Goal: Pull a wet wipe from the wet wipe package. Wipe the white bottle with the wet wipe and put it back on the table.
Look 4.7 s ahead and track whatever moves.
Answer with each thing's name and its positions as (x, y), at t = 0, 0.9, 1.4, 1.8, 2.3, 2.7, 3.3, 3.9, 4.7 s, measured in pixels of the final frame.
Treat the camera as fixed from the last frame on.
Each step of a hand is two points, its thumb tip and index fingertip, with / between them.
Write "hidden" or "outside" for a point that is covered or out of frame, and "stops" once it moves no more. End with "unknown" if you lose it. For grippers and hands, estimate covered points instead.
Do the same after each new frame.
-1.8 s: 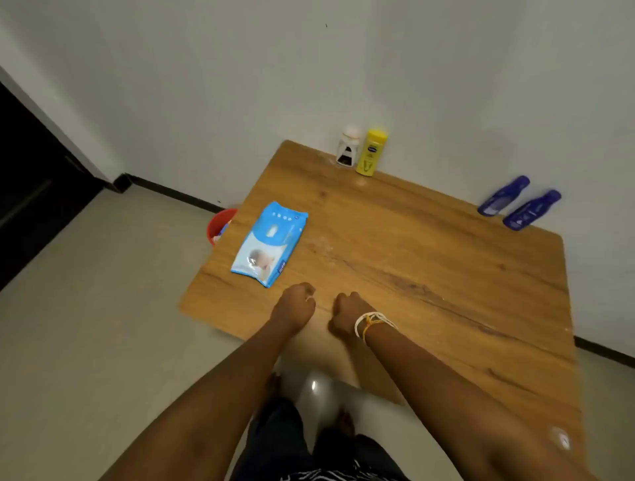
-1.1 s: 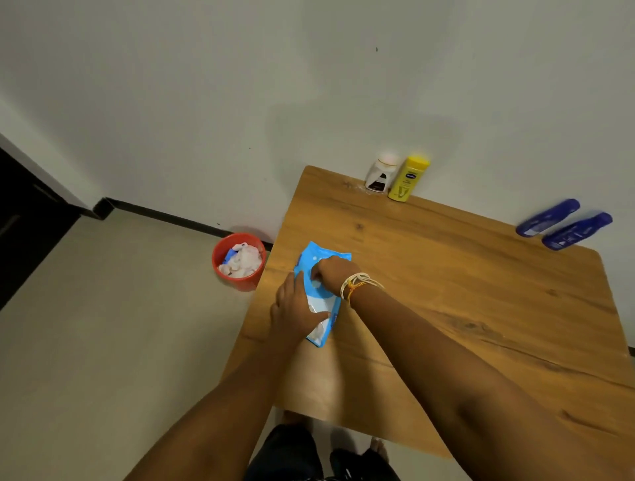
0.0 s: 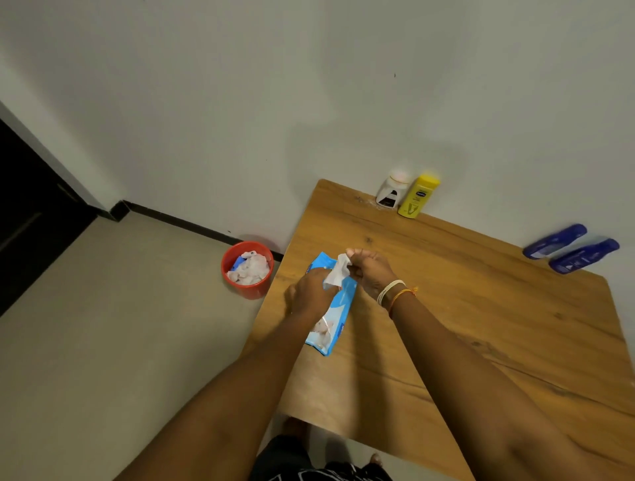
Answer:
white wet wipe: (338, 271) (444, 269) (455, 245) (420, 239) (416, 238) (446, 239) (566, 246) (634, 306) (626, 278)
white bottle with black label: (392, 190) (392, 190) (392, 190) (392, 190) (389, 188) (417, 219) (534, 280) (535, 269) (518, 265)
left hand: (339, 281)/(329, 272) (429, 253)/(428, 261) (421, 216)/(422, 225) (401, 195)/(383, 188) (399, 190)/(381, 182) (432, 214)/(422, 211) (526, 244)/(558, 268) (522, 236)/(552, 260) (516, 236)/(534, 258)
right hand: (346, 254)/(345, 256) (452, 261)/(448, 261) (464, 240)/(463, 236) (429, 232)/(429, 232) (425, 231)/(425, 233) (457, 232)/(455, 231) (581, 267)/(570, 243) outside/(630, 316) outside/(633, 284)

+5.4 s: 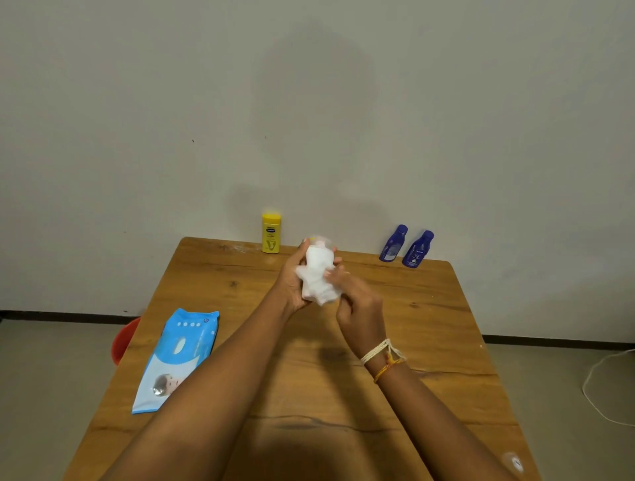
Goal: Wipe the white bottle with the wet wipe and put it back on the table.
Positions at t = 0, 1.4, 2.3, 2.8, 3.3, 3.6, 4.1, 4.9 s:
white wet wipe: (317, 281) (356, 278) (332, 241) (357, 246) (361, 239) (364, 256) (370, 228) (366, 236)
white bottle with black label: (319, 266) (328, 261) (334, 273) (337, 253) (340, 251) (343, 253) (342, 250) (349, 248)
left hand: (310, 239)/(334, 256) (322, 231)/(343, 239) (344, 258)/(347, 248) (353, 260)/(343, 236) (354, 248)/(348, 226) (352, 246)/(338, 243) (344, 234)/(359, 250) (343, 233)/(338, 241)
right hand: (348, 292)/(328, 270) (370, 282)/(362, 261) (349, 249)/(336, 233) (377, 243)/(355, 240) (363, 236)/(355, 233) (366, 246)/(359, 241) (375, 228)/(358, 223) (372, 231)/(359, 227)

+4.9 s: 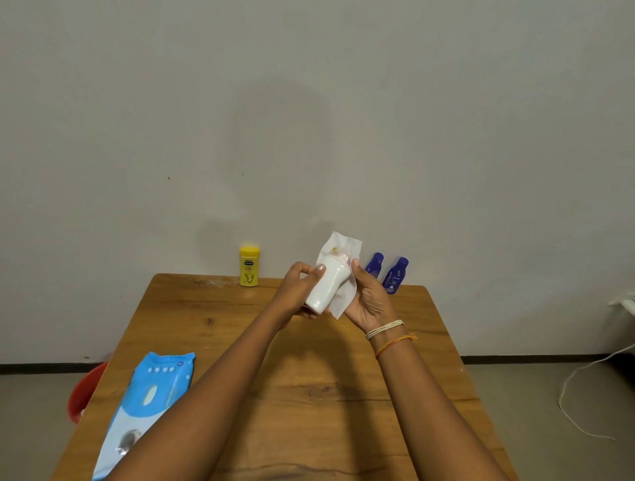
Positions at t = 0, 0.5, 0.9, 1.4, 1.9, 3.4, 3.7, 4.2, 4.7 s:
white wet wipe: (344, 268) (333, 271) (327, 241) (313, 290) (307, 301) (309, 314) (287, 308) (250, 290) (247, 295)
white bottle with black label: (328, 281) (318, 268) (322, 273) (301, 273) (292, 266) (288, 269) (260, 275) (224, 273) (224, 269)
left hand: (322, 265)/(317, 273) (325, 256)/(328, 267) (311, 257)/(331, 261) (289, 263)/(317, 268) (276, 252)/(306, 257) (287, 262)/(287, 252) (268, 278)/(260, 260) (224, 277)/(219, 268) (223, 277)/(218, 265)
right hand: (350, 263)/(337, 259) (327, 278)/(325, 268) (342, 258)/(331, 241) (334, 295)/(320, 276) (312, 293)/(311, 273) (311, 305)/(307, 295) (292, 309)/(283, 292) (256, 284)/(250, 279) (250, 284)/(246, 282)

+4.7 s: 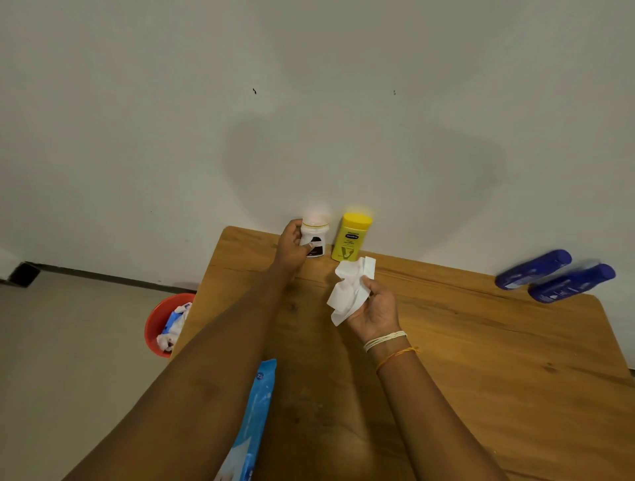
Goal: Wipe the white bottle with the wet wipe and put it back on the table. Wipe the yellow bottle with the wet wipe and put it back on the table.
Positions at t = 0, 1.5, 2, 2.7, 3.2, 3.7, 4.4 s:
white wet wipe: (350, 289) (375, 303) (382, 330) (451, 326) outside (585, 433) (552, 400)
yellow lotion bottle: (351, 237) (351, 237) (351, 237) (400, 269) (484, 347) (552, 389) (522, 367)
left hand: (313, 248)/(307, 228) (325, 246)/(302, 240) (368, 247)/(344, 244) (414, 260)/(419, 260) (474, 288)/(545, 339) (552, 336)/(601, 342) (516, 308)/(572, 321)
right hand: (356, 276)/(349, 267) (386, 285)/(370, 280) (389, 316)/(377, 310) (466, 313)/(448, 297) outside (568, 480)/(562, 425) (559, 468)/(560, 414)

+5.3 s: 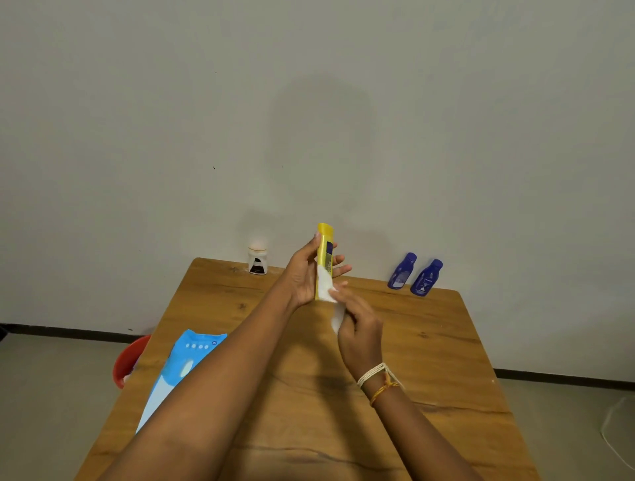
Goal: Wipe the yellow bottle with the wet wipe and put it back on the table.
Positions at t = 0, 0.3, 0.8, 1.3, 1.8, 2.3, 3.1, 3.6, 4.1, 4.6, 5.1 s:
white wet wipe: (329, 293) (337, 226) (325, 282) (355, 239) (337, 223) (343, 229) (316, 248) (333, 234) (319, 270) (324, 241) (327, 310)
yellow lotion bottle: (324, 261) (329, 274) (320, 262) (330, 255) (329, 252) (335, 260) (325, 257) (325, 271) (325, 266) (327, 267) (315, 269)
left hand: (322, 235)/(338, 250) (339, 250)/(342, 253) (322, 247)/(322, 238) (320, 237)/(329, 226) (325, 243)/(336, 229) (327, 244)/(339, 230) (316, 239)/(329, 238) (327, 247)/(338, 258) (320, 253)/(327, 246) (324, 245)/(336, 249) (316, 251)/(324, 249)
right hand: (348, 310)/(334, 287) (349, 248)/(343, 229) (340, 303)/(329, 286) (356, 239)/(363, 236) (334, 235)/(338, 224) (349, 242)/(348, 226) (327, 265)/(324, 246) (346, 241)/(339, 226) (326, 286)/(319, 271) (327, 258)/(324, 241) (344, 302)/(339, 280)

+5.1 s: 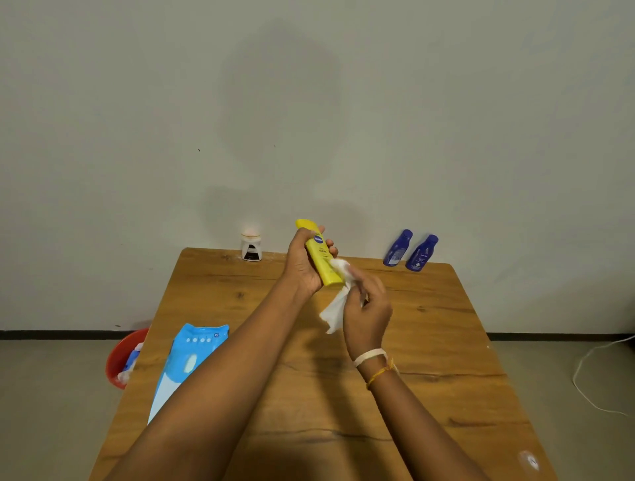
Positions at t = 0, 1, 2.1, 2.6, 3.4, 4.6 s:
white wet wipe: (338, 296) (315, 229) (321, 245) (336, 258) (303, 283) (296, 281)
yellow lotion bottle: (319, 253) (318, 268) (319, 272) (316, 267) (294, 239) (283, 245)
left hand: (320, 235)/(327, 232) (334, 262)/(339, 260) (320, 247)/(335, 255) (312, 243)/(315, 254) (289, 232)/(289, 229) (285, 255)/(272, 247)
right hand: (355, 285)/(349, 264) (338, 237)/(321, 223) (339, 271)/(328, 244) (344, 254)/(339, 243) (298, 257)/(304, 248) (287, 252)/(288, 250)

